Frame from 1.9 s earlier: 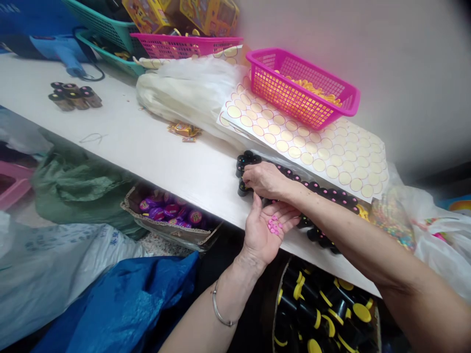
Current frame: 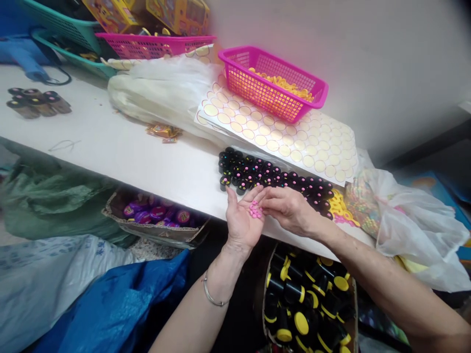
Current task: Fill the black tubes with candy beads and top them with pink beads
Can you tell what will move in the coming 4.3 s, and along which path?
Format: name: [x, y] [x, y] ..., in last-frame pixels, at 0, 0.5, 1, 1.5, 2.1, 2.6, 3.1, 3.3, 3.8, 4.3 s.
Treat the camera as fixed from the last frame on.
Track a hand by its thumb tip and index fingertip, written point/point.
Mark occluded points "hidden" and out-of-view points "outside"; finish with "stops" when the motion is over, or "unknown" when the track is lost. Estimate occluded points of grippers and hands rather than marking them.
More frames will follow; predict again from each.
left hand: [228, 187]/[263, 185] [247, 186]/[277, 188] [244, 186]/[274, 187] [240, 186]/[269, 189] [243, 186]/[267, 190] stops
right hand: [267, 209]/[260, 213] [273, 199]/[271, 206] [271, 197]/[270, 204] [259, 164]/[257, 169] [252, 158]/[251, 160] [254, 160]/[251, 159] [252, 159]/[249, 161] [250, 158]/[248, 161] [256, 155]/[254, 161] [253, 157]/[252, 161]

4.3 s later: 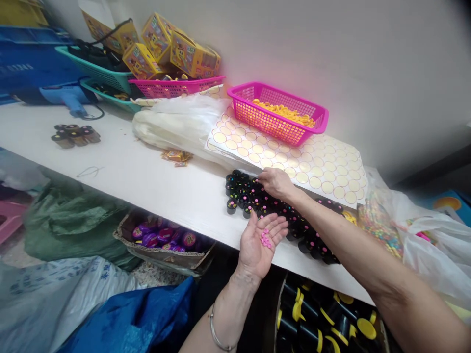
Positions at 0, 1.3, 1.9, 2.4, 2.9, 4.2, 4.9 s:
left hand: [252, 210]/[277, 215] [253, 210]/[275, 215] [245, 210]/[276, 211] [254, 210]/[282, 213] [259, 210]/[283, 214] [247, 209]/[274, 215] [242, 209]/[272, 209]
right hand: [259, 180]/[258, 183] [261, 182]/[257, 184] [280, 229]/[271, 232] [275, 225]/[276, 231] [277, 221]/[277, 229] [249, 184]/[248, 183] [271, 229]/[269, 235]

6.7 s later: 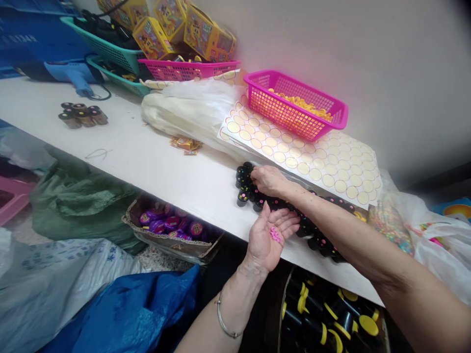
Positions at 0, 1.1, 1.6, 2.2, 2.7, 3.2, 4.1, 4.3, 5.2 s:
left hand: [265, 203]/[290, 211] [255, 202]/[287, 202] [259, 201]/[293, 206] [260, 200]/[296, 209] [262, 201]/[294, 211] [260, 201]/[290, 211] [249, 201]/[283, 201] [250, 200]/[284, 199] [267, 202]/[299, 214]
right hand: [255, 182]/[254, 184] [277, 226]/[273, 228] [284, 220]/[283, 224] [287, 209]/[286, 217] [247, 183]/[249, 190] [247, 186]/[248, 191] [285, 221]/[278, 225] [282, 229]/[275, 231] [293, 229]/[286, 231]

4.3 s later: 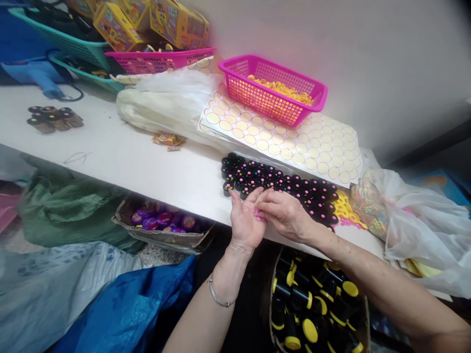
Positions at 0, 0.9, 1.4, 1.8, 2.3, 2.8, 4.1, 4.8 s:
left hand: [231, 190]/[264, 186] [248, 190]/[277, 198] [244, 189]/[276, 194] [249, 189]/[276, 195] [256, 191]/[276, 197] [254, 191]/[274, 197] [241, 188]/[272, 187] [242, 188]/[272, 188]
right hand: [262, 213]/[257, 216] [272, 212]/[268, 215] [271, 207]/[267, 213] [249, 163]/[250, 167] [240, 159]/[240, 161] [239, 159]/[239, 161] [270, 218]/[263, 223] [271, 211]/[265, 216]

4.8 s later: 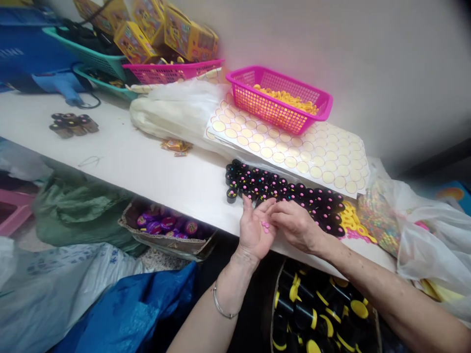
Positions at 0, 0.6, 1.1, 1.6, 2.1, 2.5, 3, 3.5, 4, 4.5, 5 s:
handful of pink beads: [265, 227] [241, 221] [220, 217] [220, 215] [218, 215] [219, 213] stops
left hand: [245, 196]/[276, 196] [213, 199]/[247, 190] [191, 200]/[219, 189] [190, 198]/[218, 189] [183, 203]/[217, 187] [185, 203]/[221, 185] [182, 202]/[216, 186] [186, 199]/[215, 187] [187, 199]/[215, 187] [183, 201]/[215, 186] [187, 199]/[221, 184]
right hand: [274, 220]/[268, 225] [243, 167]/[243, 174] [237, 169]/[240, 175] [237, 171]/[238, 174] [225, 215]/[223, 220] unknown

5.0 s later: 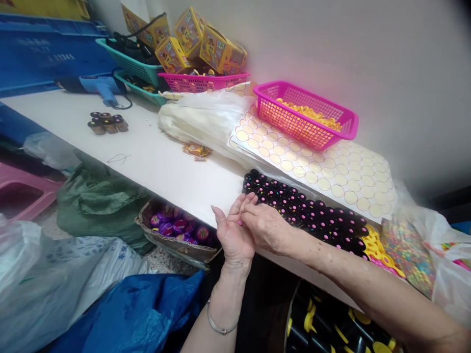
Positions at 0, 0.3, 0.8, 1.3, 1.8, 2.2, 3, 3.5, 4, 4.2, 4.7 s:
right hand: [245, 225]/[242, 228] [257, 177]/[254, 182] [256, 176]/[255, 177] [256, 171]/[256, 173] [255, 171]/[255, 174] [257, 170]/[257, 177] [263, 174]/[260, 178] [240, 224]/[240, 227] [244, 216]/[243, 222] [242, 215]/[242, 221] [253, 172]/[251, 176]

